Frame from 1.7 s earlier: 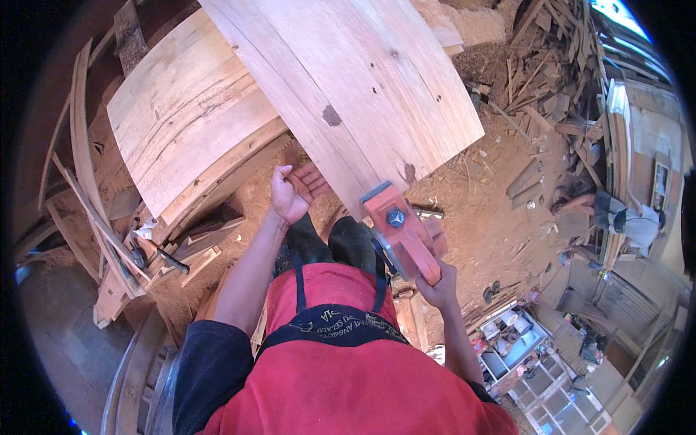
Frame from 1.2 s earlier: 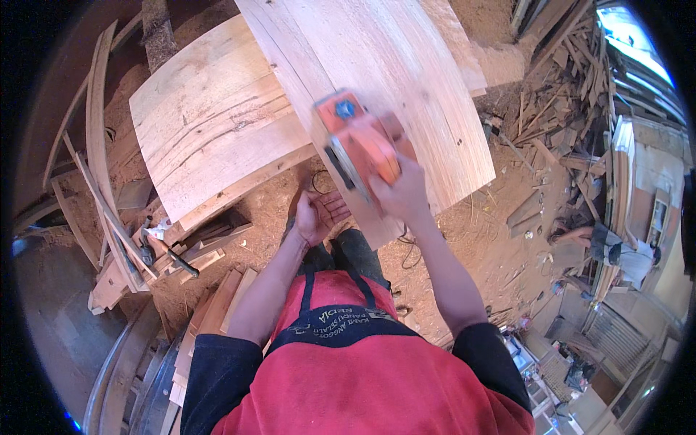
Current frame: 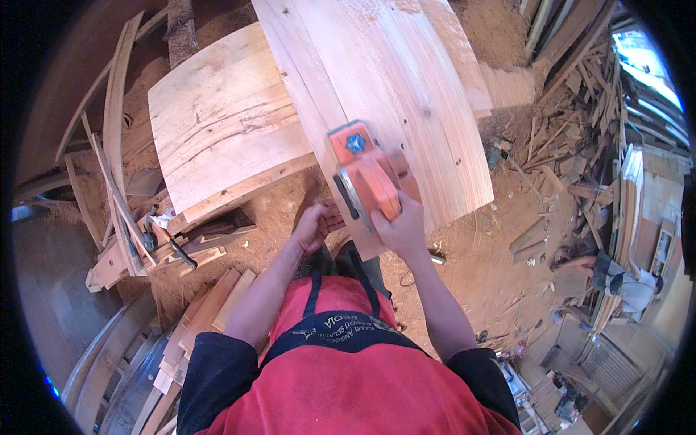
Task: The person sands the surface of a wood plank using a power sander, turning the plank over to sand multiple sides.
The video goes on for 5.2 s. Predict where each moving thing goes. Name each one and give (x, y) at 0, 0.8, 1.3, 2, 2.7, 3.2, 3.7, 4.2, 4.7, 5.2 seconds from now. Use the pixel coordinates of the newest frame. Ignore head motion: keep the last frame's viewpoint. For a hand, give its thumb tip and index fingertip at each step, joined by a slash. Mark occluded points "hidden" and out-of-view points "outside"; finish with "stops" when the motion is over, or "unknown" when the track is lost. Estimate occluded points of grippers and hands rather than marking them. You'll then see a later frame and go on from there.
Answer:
orange electric hand planer (power sander): (368, 177) (294, 26) outside (295, 7) (411, 259) (375, 160) (329, 59) outside outside (413, 198)
wide pale wood plank with dark knots: (370, 109) (360, 71) (350, 57) (358, 76) (376, 124) (370, 96) (359, 71) (353, 61) (347, 60) (369, 107)
left hand: (324, 206)/(341, 204) (361, 232)/(360, 226) (367, 239)/(351, 246) (350, 239)/(357, 234) (314, 169)/(332, 174) (321, 175)/(335, 182) (346, 201)/(341, 191) (349, 208)/(343, 198) (352, 209)/(344, 208) (320, 155)/(339, 167)
right hand: (374, 209)/(383, 205) (289, 23)/(303, 25) outside outside (414, 300)/(423, 295) (382, 192)/(391, 189) (329, 63)/(338, 68) outside outside (425, 237)/(432, 225)

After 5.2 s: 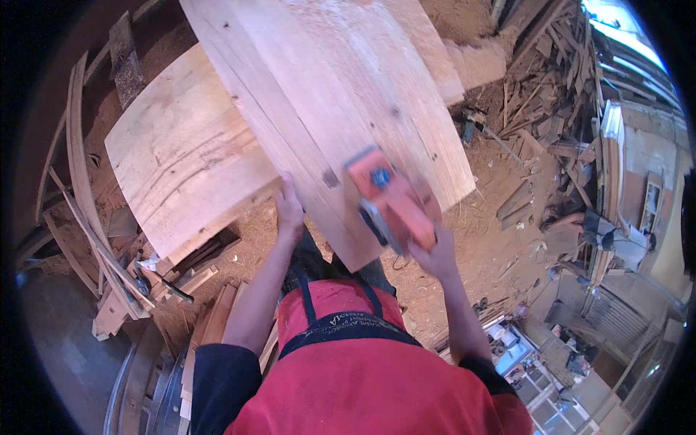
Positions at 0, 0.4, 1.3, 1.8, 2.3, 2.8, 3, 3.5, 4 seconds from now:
orange electric hand planer (power sander): (391, 204) (412, 250) (305, 69) (259, 4) outside (320, 68) (412, 204) (419, 226) (367, 128)
wide pale wood plank with dark knots: (332, 114) (335, 127) (323, 80) (315, 73) (307, 74) (325, 102) (339, 120) (341, 119) (330, 101)
left hand: (289, 173)/(311, 180) (276, 169)/(290, 166) (290, 177)/(307, 182) (297, 184)/(305, 191) (301, 189)/(309, 197) (291, 181)/(306, 188) (282, 172)/(294, 174) (281, 169)/(293, 171) (285, 174)/(299, 181)
right hand: (408, 243)/(414, 229) (421, 287)/(425, 278) (303, 77)/(312, 80) outside outside (323, 69)/(332, 51) (425, 244)/(430, 232) (430, 262)/(434, 254) (374, 153)/(382, 152)

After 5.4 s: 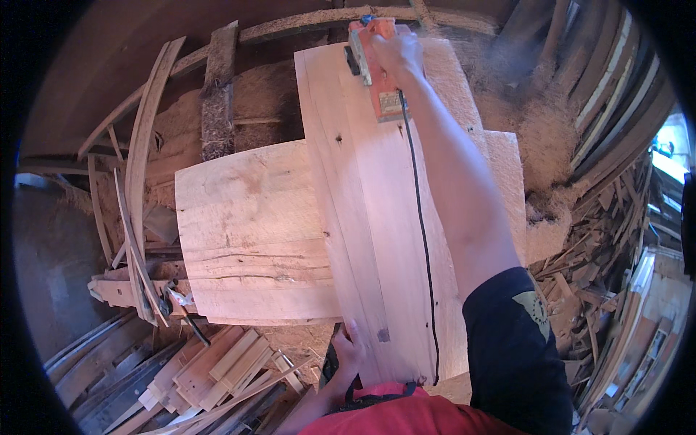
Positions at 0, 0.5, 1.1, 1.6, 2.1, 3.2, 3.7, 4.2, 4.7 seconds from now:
orange electric hand planer (power sander): (378, 63) (413, 144) (442, 391) (446, 351) (442, 276) (386, 53) (464, 285) (456, 380) (463, 313)
wide pale wood plank with dark knots: (397, 201) (404, 228) (404, 268) (411, 260) hidden (396, 207) (405, 254) (408, 258) (407, 252)
left hand: (353, 321)/(354, 326) (352, 324)/(343, 325) (326, 204)/(312, 183) (332, 213)/(315, 192) unknown
right hand: (371, 34)/(392, 40) (409, 133)/(421, 122) (436, 421)/(444, 417) (439, 384)/(447, 379) (438, 294)/(445, 290) (382, 28)/(395, 34) (468, 305)/(481, 285) (450, 409)/(456, 402) (459, 342)/(463, 332)

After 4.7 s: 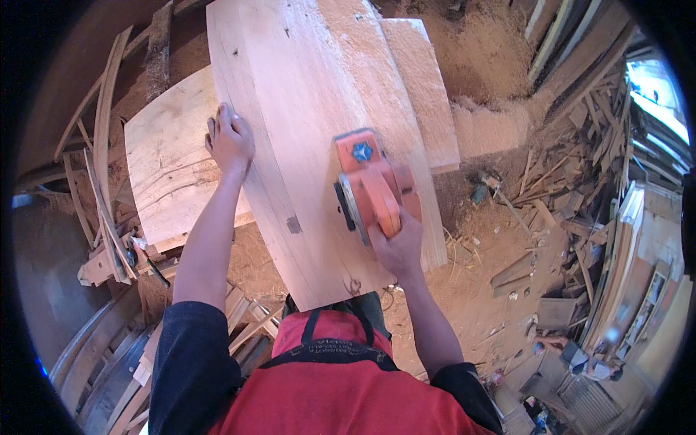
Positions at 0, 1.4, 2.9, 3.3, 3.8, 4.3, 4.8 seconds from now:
orange electric hand planer (power sander): (372, 188) outside (339, 67) outside outside (451, 304) (439, 365)
wide pale wood plank with dark knots: (321, 147) (310, 117) (310, 130) (298, 107) (304, 96) (321, 147) (337, 165)
left hand: (236, 118)/(223, 105) (241, 121)/(227, 109) (236, 122)/(223, 109) (239, 125)/(224, 112) (248, 121)/(233, 107) (237, 151)/(221, 140) (311, 263)/(314, 253)
right hand: (374, 224)/(379, 214) outside (351, 87)/(360, 90) outside outside (517, 281)/(493, 281) (449, 358)/(450, 353)

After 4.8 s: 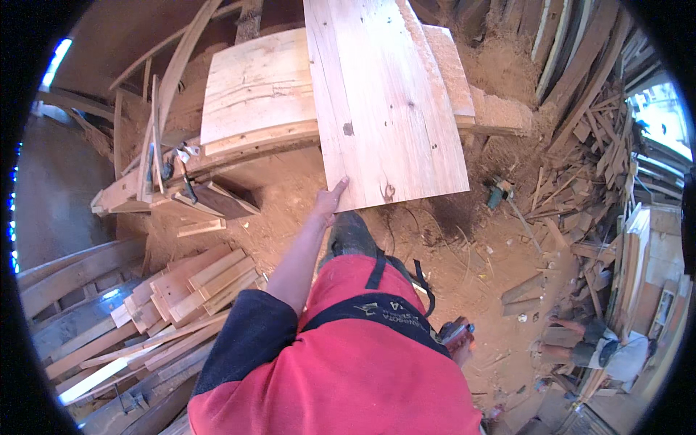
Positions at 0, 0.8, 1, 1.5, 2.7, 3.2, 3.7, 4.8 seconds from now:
orange electric hand planer (power sander): (456, 335) (472, 280) (491, 195) (446, 67) stops
wide pale wood plank with dark knots: (383, 103) (343, 118) (340, 116) (340, 115) (295, 176) (205, 340) (247, 370) (241, 426)
left hand: (348, 180)/(348, 184) (278, 230)/(298, 228) (277, 237)/(298, 234) (283, 244)/(305, 242) (304, 272)/(319, 276) (261, 379)/(263, 366) (262, 412)/(255, 400) outside
right hand: (464, 335)/(464, 333) (472, 283)/(486, 277) (491, 204)/(503, 197) (454, 57)/(453, 63) (408, 181)/(403, 194) (225, 234)/(246, 220) (243, 251)/(262, 248) (233, 364)/(229, 361)

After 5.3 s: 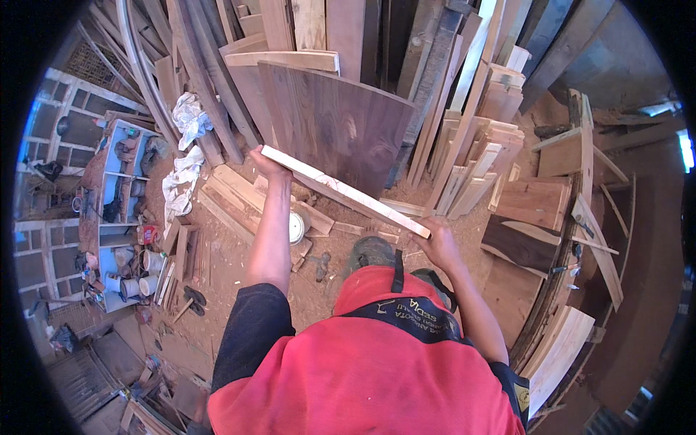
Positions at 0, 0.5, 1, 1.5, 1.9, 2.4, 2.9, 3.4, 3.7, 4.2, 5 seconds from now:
orange electric hand planer (power sander): outside outside outside outside outside outside outside outside outside (412, 431) (378, 411)
wide pale wood plank with dark knots: (343, 194) (324, 164) (347, 134) (390, 166) (390, 166) hidden hidden hidden hidden hidden hidden
wide pale wood plank with wavy dark grain: (558, 357) (558, 357) (558, 357) (558, 357) (558, 357) (558, 357) (525, 366) (522, 359) (514, 362) (524, 371) (524, 371)
left hand: (257, 147)/(267, 149) (253, 131)/(264, 127) (317, 216)/(323, 219) (363, 187)/(361, 191) (466, 282)/(463, 278) (541, 333)/(542, 327) (566, 306)/(571, 287) (570, 303)/(571, 283) (563, 306)/(566, 286) (498, 399)/(513, 398) (467, 428)/outside
right hand: (415, 235)/(415, 223) (386, 194)/(389, 183) (396, 150)/(400, 141) (449, 335)/(452, 333) (415, 385)/(413, 384) (447, 421)/(444, 420) outside outside outside (397, 412)/(393, 412) (377, 406)/(368, 402)

